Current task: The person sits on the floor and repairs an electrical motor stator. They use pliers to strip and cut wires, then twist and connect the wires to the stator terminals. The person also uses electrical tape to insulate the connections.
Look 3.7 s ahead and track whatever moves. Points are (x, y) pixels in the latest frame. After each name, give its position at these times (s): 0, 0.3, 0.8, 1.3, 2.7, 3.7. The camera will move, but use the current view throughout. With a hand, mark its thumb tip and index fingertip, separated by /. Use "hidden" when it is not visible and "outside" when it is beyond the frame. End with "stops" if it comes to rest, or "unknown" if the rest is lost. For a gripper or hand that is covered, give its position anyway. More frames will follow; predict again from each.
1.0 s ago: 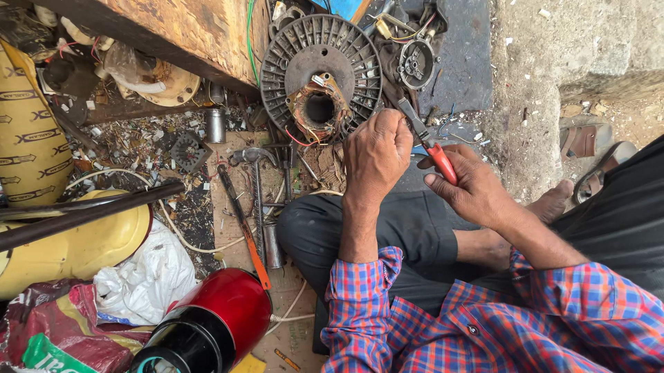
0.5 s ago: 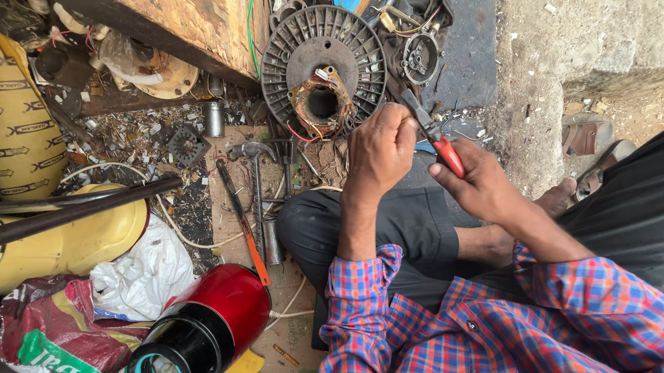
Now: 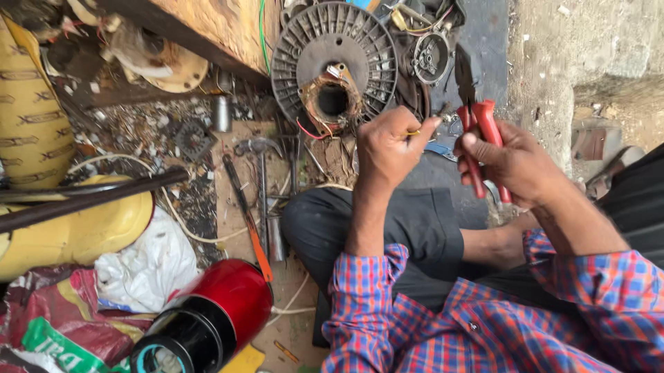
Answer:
red-handled pliers: (474, 116) (443, 164) (443, 169) (451, 168) stops
short yellow wire: (413, 134) (414, 125) (407, 84) stops
left hand: (437, 118)/(410, 130) (444, 128)/(422, 102) (278, 179)/(275, 172) (298, 155)/(291, 150) (366, 139)/(363, 131) (355, 150)/(354, 139)
right hand: (468, 136)/(463, 135) (456, 184)/(462, 173) (418, 165)/(426, 152) (373, 113)/(377, 111) (381, 134)/(378, 120) (439, 131)/(439, 121)

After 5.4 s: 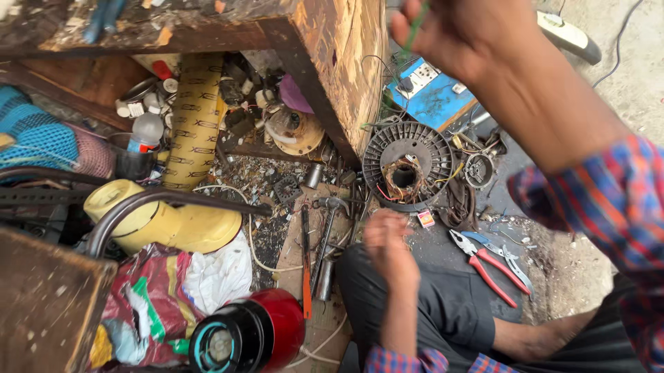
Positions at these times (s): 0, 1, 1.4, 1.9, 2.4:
long green and black wire: (407, 47) (609, 267) (624, 289) (632, 323) (554, 238)
left hand: (389, 216)/(387, 207) (159, 214)/(169, 206) (147, 211)/(166, 202) (476, 260)/(478, 256) (532, 242)/(514, 246)
right hand: outside (349, 237)/(331, 233) (460, 248)/(457, 236) (625, 249)/(632, 237) (555, 245)/(555, 248)

